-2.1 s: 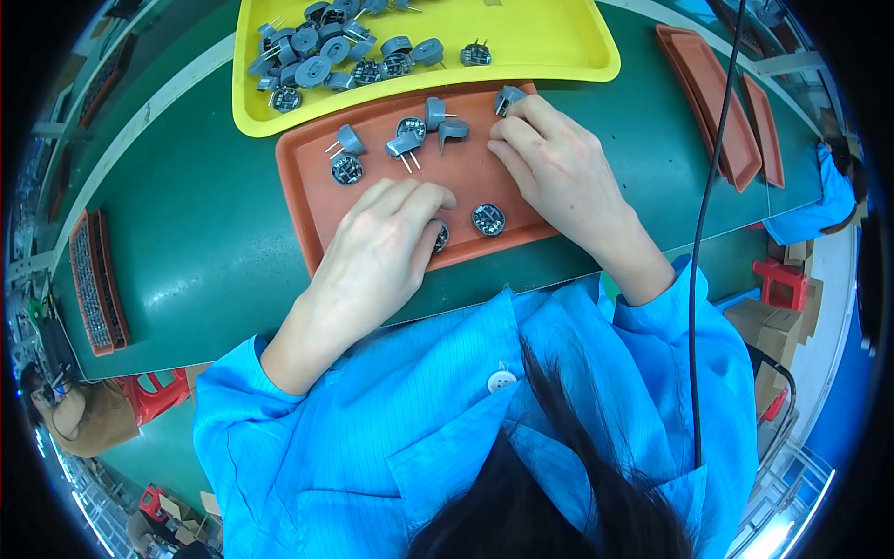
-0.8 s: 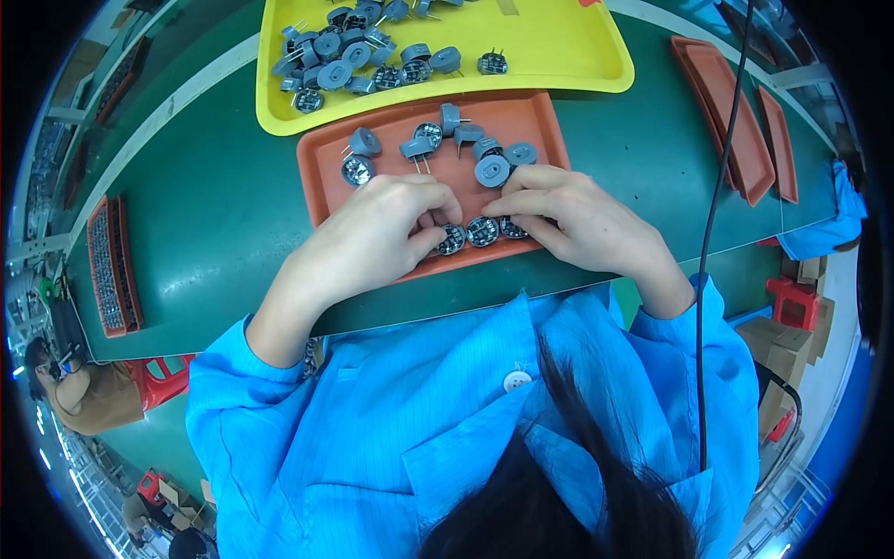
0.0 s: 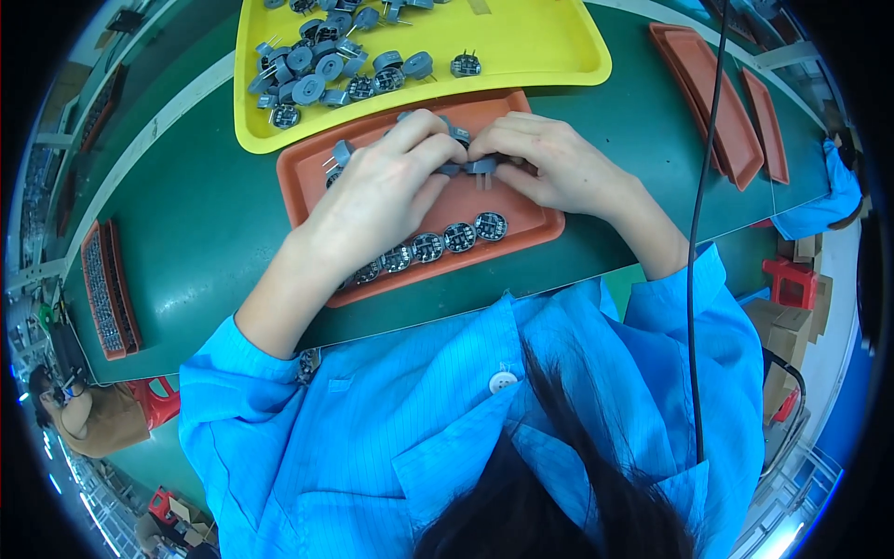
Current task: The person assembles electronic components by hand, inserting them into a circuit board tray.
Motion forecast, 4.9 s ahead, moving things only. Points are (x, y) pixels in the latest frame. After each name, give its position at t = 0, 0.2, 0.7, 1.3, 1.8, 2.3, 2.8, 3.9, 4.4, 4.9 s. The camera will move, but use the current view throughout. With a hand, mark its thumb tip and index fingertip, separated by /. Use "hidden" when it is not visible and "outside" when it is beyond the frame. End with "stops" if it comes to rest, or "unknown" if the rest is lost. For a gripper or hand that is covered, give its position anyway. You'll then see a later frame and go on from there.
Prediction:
round gray plug component: hidden hidden (532, 213) (530, 201) (536, 200) (519, 201) (521, 219) hidden (529, 218) (529, 218)
round gray plug component: hidden hidden hidden hidden hidden hidden hidden hidden (362, 195) (364, 214)
left hand: (445, 181)/(457, 159) (440, 174)/(453, 158) (425, 189)/(430, 169) (489, 232)/(489, 203) (512, 209)/(514, 168) (487, 229)/(482, 202) (365, 235)/(387, 213) (349, 191)/(326, 181) (337, 235)/(345, 217) (340, 242)/(350, 229)
right hand: (502, 170)/(477, 155) (502, 163)/(475, 146) (530, 201)/(518, 199) (527, 211)/(524, 194) (524, 170)/(526, 168) (541, 184)/(539, 171) (509, 204)/(488, 202) (414, 189)/(386, 182) (411, 182)/(394, 159) (383, 221)/(366, 200)

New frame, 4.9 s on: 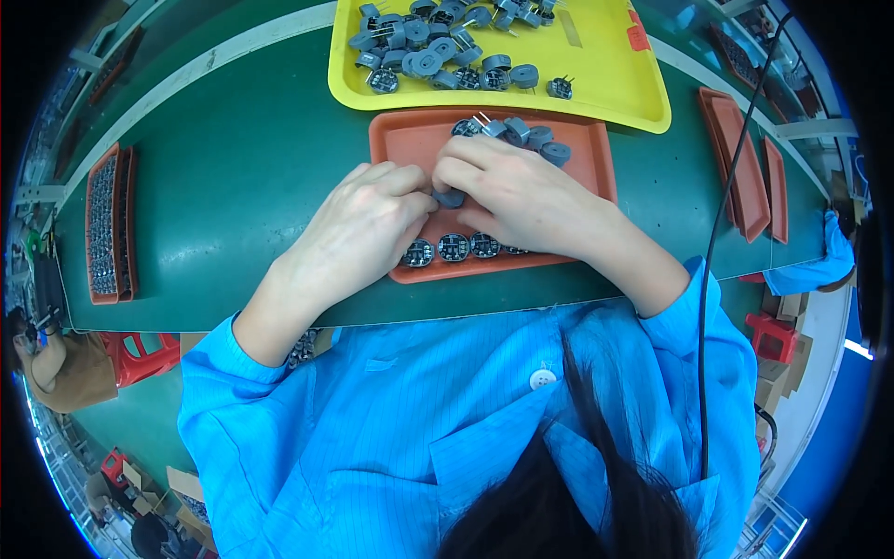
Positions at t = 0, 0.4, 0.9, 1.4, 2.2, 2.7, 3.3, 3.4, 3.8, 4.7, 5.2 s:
round gray plug component: (496, 185) (501, 194) (507, 205) hidden hidden hidden hidden hidden hidden hidden hidden
round gray plug component: (450, 197) (440, 179) (455, 218) (481, 209) hidden hidden hidden hidden hidden hidden hidden
round gray plug component: hidden hidden hidden hidden (560, 168) (545, 192) (564, 229) (564, 229) (551, 207) (534, 212) (534, 212)
round gray plug component: hidden hidden hidden hidden hidden hidden (523, 180) (522, 181) (523, 206) (514, 209) (511, 211)
round gray plug component: hidden hidden hidden hidden hidden hidden hidden hidden hidden (569, 187) (567, 207)
left hand: (413, 220)/(425, 209) (415, 225)/(422, 212) (427, 213)/(431, 196) (478, 202)/(485, 191) (527, 189)/(527, 175) (522, 192)/(519, 177) (506, 182)/(522, 177) (505, 179)/(520, 177) (516, 188)/(532, 184) (512, 190)/(517, 182) (497, 145)/(510, 123)
right hand: (464, 209)/(455, 184) (451, 181)/(442, 170) (489, 167)/(480, 164) (576, 152)/(571, 131) (573, 174)/(557, 157) (564, 196)/(555, 174) (564, 200)/(560, 187) (576, 212)/(567, 200) (570, 223)/(569, 212) (581, 208)/(572, 188) (519, 135)/(524, 121)

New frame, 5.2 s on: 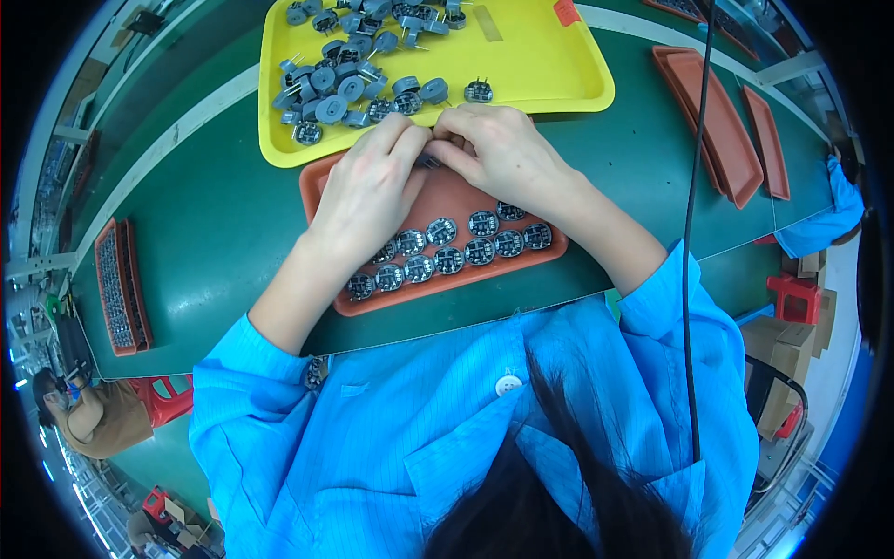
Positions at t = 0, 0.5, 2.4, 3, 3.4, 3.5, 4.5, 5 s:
round gray plug component: (430, 157) (509, 163) (526, 208) stops
round gray plug component: (420, 155) (422, 163) (343, 238) (343, 238) hidden hidden hidden hidden
handful of gray plug components: hidden hidden (415, 101) (410, 133) (456, 178) (464, 176) (482, 154) (491, 142)
left hand: (419, 167)/(425, 143) (406, 163)/(421, 143) (330, 135)/(342, 112) (371, 165)/(360, 144) (369, 178)/(371, 136) (365, 168)/(374, 115) (375, 180)/(371, 169) (366, 205)/(372, 199)
right hand: (439, 152)/(443, 136) (541, 181)/(525, 172) (407, 89)/(423, 67) (402, 164)/(382, 127) (442, 205)/(419, 170) (448, 197)/(435, 167) (422, 215)/(398, 208) (407, 226)/(407, 214)

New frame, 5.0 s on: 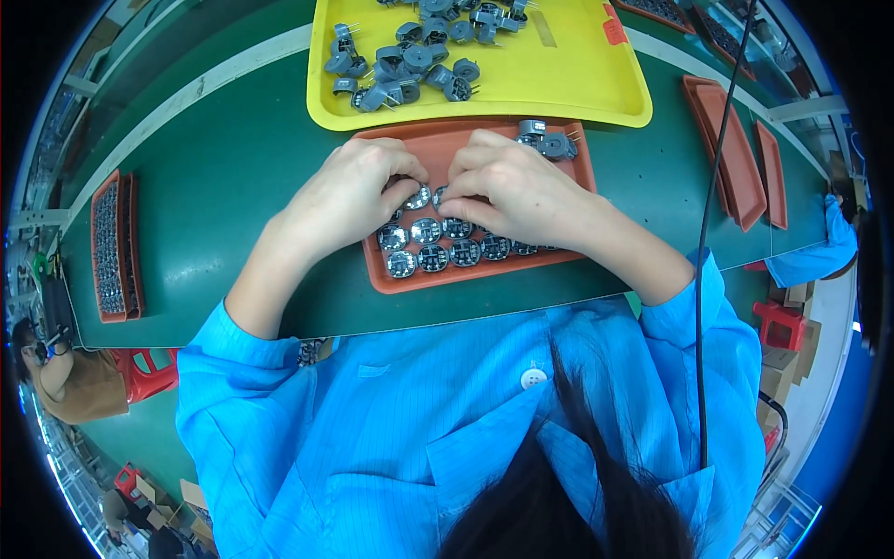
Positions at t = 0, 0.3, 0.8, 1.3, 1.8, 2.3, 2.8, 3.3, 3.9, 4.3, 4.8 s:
handful of gray plug components: (546, 141) (536, 143) (540, 142) (543, 140) (543, 140) (538, 144) (531, 160) (541, 151) (555, 171) hidden hidden
left hand: (413, 183)/(418, 178) (404, 192)/(414, 183) (376, 187)/(385, 176) (385, 182)/(398, 178) (373, 191)/(367, 184) (402, 188)/(429, 182) (499, 150)/(499, 136) (489, 152)/(491, 143) (513, 154)/(516, 144) (501, 163)/(493, 150) (510, 158)/(507, 146)
right hand: (453, 210)/(452, 197) (534, 127)/(525, 122) (482, 185)/(474, 171) (438, 196)/(423, 190) (470, 186)/(445, 184) (554, 162)/(536, 144) (540, 179)/(519, 160) (556, 171)/(540, 143) (555, 178)/(546, 159) (547, 173)/(542, 159) (540, 158)/(522, 147)

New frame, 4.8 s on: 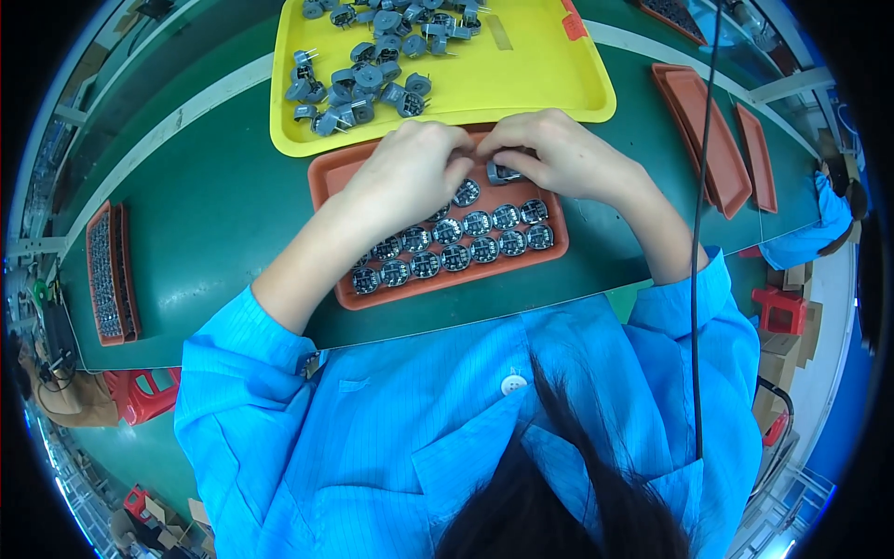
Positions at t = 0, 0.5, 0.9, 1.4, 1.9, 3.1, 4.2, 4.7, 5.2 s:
orange plastic tray: (437, 214) (437, 214) (437, 214) (437, 214) (437, 214) (437, 212) (444, 233) stops
handful of gray plug components: hidden hidden hidden hidden (374, 98) (374, 98) (392, 114) (405, 181) (425, 176)
left hand: (470, 166)/(468, 155) (490, 162)/(496, 145) (495, 140)/(498, 123) (480, 172)/(471, 168) (408, 187)/(420, 177) (328, 226)/(311, 183) (366, 136)/(380, 101) (373, 200)/(377, 170) (348, 206)/(362, 196)
right hand: (501, 163)/(482, 154) (539, 137)/(536, 122) (520, 139)/(539, 151) (532, 188)/(532, 176) (484, 175)/(471, 169) (559, 160)/(550, 145) (397, 141)/(381, 88) (438, 189)/(427, 170) (457, 182)/(446, 166)

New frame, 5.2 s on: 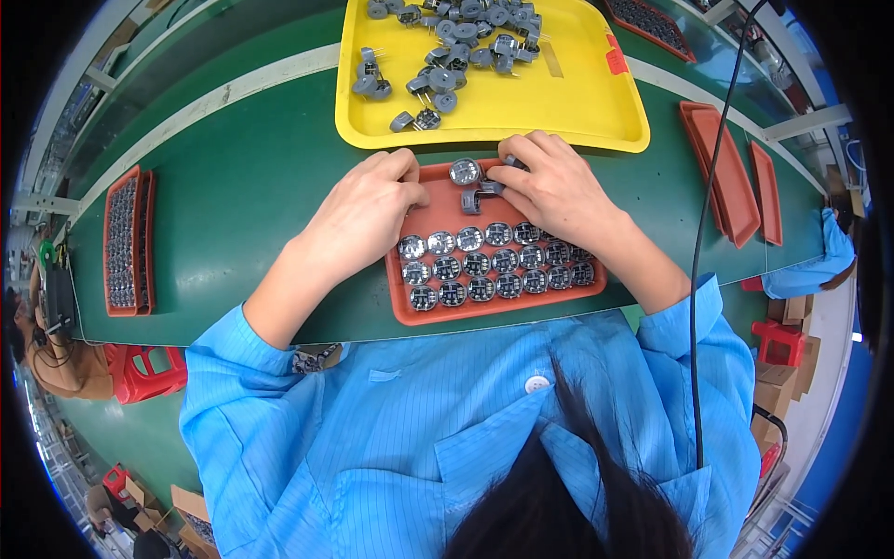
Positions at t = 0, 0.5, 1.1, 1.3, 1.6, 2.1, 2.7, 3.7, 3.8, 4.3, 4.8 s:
handful of gray plug components: (479, 184) (481, 190) (495, 198) (501, 195) (497, 194) hidden hidden (532, 199) (535, 197) (542, 200) (552, 176)
left hand: (403, 203)/(417, 195) (437, 186)/(448, 166) (477, 191)/(484, 181) (448, 196)/(458, 189) (452, 194)/(463, 179) (467, 196)/(476, 181) (418, 195)/(441, 180) (465, 197)/(471, 185) (459, 202)/(468, 192) (492, 199)/(500, 191) (521, 176)/(547, 154)
right hand: (507, 193)/(499, 177) (511, 198)/(510, 174) (509, 202)/(505, 187) (510, 203)/(510, 189) (505, 205)/(507, 186) (522, 203)/(511, 191) (510, 198)/(513, 187) (526, 218)/(516, 181) (527, 217)/(518, 180) (531, 220)/(524, 185) (544, 189)/(528, 158)

